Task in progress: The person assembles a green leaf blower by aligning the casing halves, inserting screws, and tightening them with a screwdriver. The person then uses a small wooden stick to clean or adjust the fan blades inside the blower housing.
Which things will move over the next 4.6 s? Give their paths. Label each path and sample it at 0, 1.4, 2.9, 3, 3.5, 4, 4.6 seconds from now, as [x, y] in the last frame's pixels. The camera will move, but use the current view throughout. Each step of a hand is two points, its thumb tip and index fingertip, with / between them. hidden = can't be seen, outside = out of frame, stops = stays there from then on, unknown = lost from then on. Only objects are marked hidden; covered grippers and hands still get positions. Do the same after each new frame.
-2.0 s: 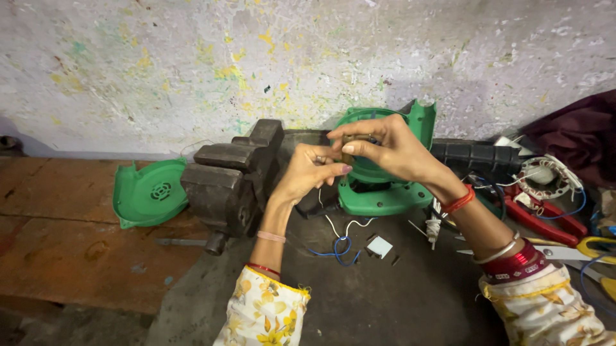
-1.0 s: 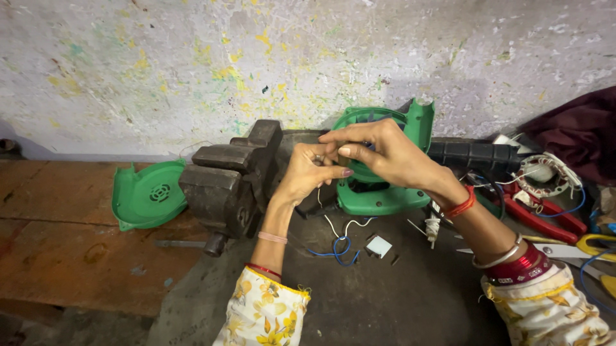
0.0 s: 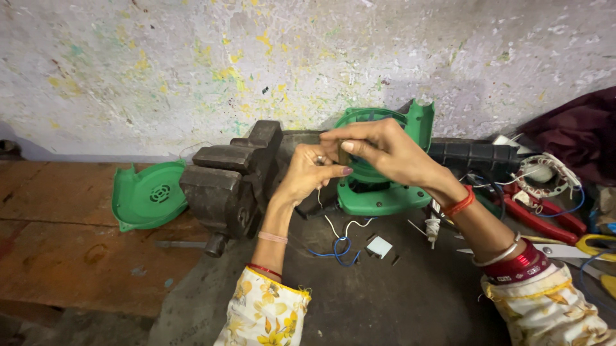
screwdriver with translucent amber handle: [343, 157] [340, 158] [352, 140] [365, 145] [383, 165] [378, 168] [379, 170]
left hand: [349, 172]/[345, 164] [345, 171]/[340, 166] [348, 167]/[349, 160] [350, 167]/[353, 160] [369, 191]/[375, 187] stops
right hand: [345, 149]/[327, 137] [338, 143]/[335, 132] [357, 130]/[344, 109] [373, 133]/[357, 111] [387, 154]/[372, 146] [382, 157]/[369, 151] [386, 160]/[370, 153]

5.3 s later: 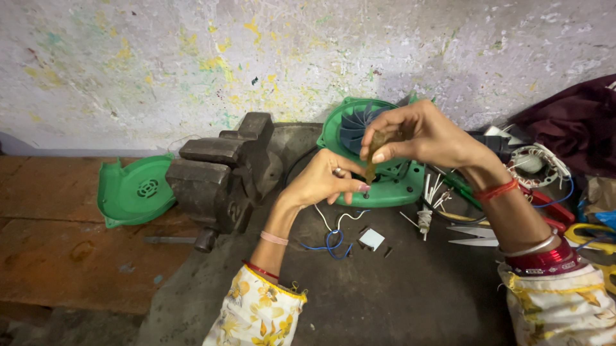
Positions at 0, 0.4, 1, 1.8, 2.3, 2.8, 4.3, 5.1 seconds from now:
left hand: [364, 187]/[369, 180] [366, 185]/[367, 181] [368, 181]/[373, 174] [370, 186]/[371, 173] [374, 188]/[374, 172] [372, 184]/[371, 175] [375, 187]/[374, 178] [374, 177]/[376, 172]
right hand: [374, 160]/[365, 149] [383, 161]/[354, 141] [381, 160]/[355, 138] [371, 166]/[370, 145] [370, 163]/[373, 143] [368, 167]/[370, 143] [376, 158]/[367, 141] [365, 148]/[370, 135]

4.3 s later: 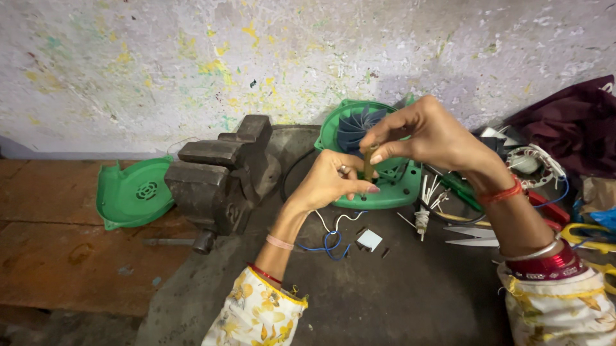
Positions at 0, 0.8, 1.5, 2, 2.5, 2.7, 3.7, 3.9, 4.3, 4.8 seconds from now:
right hand: [375, 160]/[366, 143] [364, 150]/[369, 137] [378, 155]/[365, 142] [370, 157]/[373, 147] [370, 159]/[348, 149] [372, 157]/[348, 151] [372, 152]/[352, 146] [371, 156]/[356, 150] [363, 149]/[341, 138] [359, 150]/[339, 147]

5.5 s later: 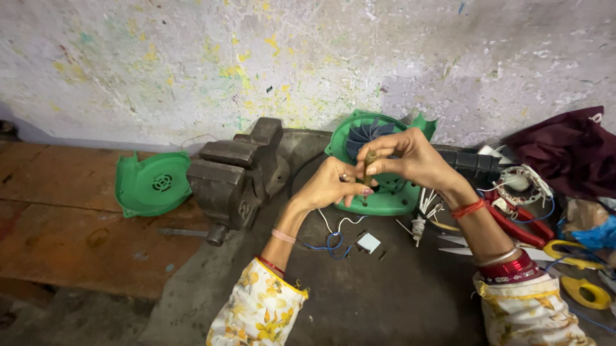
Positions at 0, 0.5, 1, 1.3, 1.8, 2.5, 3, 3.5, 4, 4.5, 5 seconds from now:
screwdriver with translucent amber handle: [368, 173] [369, 171] [426, 139] [429, 140] [421, 153] [413, 163] [410, 164] [406, 169] [404, 169] [412, 171] [400, 164]
left hand: [368, 191]/[373, 187] [369, 189]/[369, 187] [386, 199]/[379, 159] [380, 215]/[385, 173] [366, 211]/[376, 173] [369, 216]/[378, 175] [370, 214]/[378, 174] [387, 220]/[403, 171] [406, 188]/[399, 171] [410, 190]/[400, 176] [407, 186]/[399, 177]
right hand: [370, 168]/[361, 158] [368, 165]/[358, 151] [437, 122]/[430, 103] [440, 126]/[433, 113] [429, 140]/[423, 119] [420, 153]/[408, 138] [418, 157]/[405, 143] [411, 166]/[405, 149] [400, 170]/[414, 153] [420, 160]/[409, 151] [409, 159]/[394, 138]

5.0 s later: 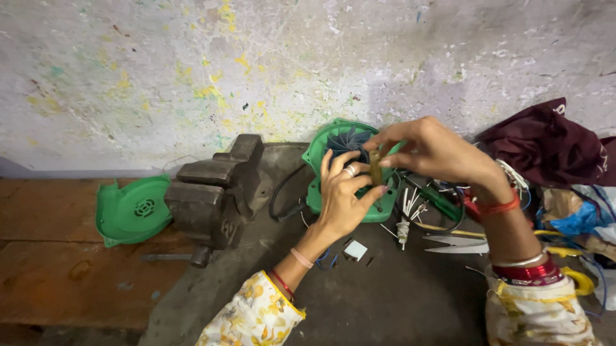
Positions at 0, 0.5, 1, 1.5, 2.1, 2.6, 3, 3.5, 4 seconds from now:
screwdriver with translucent amber handle: [375, 171] [389, 178] [388, 178] [386, 175] [387, 171] [389, 178] [383, 179] [386, 182] [383, 177]
right hand: [382, 165]/[367, 146] [397, 163]/[396, 147] [395, 166]/[386, 152] [394, 163]/[380, 151] [393, 164]/[380, 141] [399, 163]/[392, 150] [393, 176]/[373, 164] [390, 174]/[388, 158] [391, 163]/[381, 150]

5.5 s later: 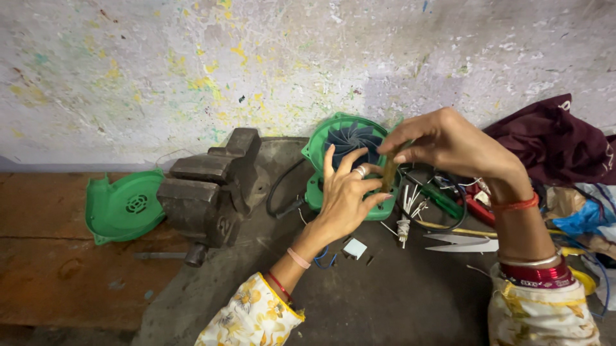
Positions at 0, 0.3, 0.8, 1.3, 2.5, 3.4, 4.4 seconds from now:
right hand: [398, 162]/[382, 149] [394, 163]/[384, 152] [373, 166]/[391, 154] [396, 161]/[379, 150] [388, 166]/[373, 157] [390, 160]/[384, 149] [401, 167]/[380, 156]

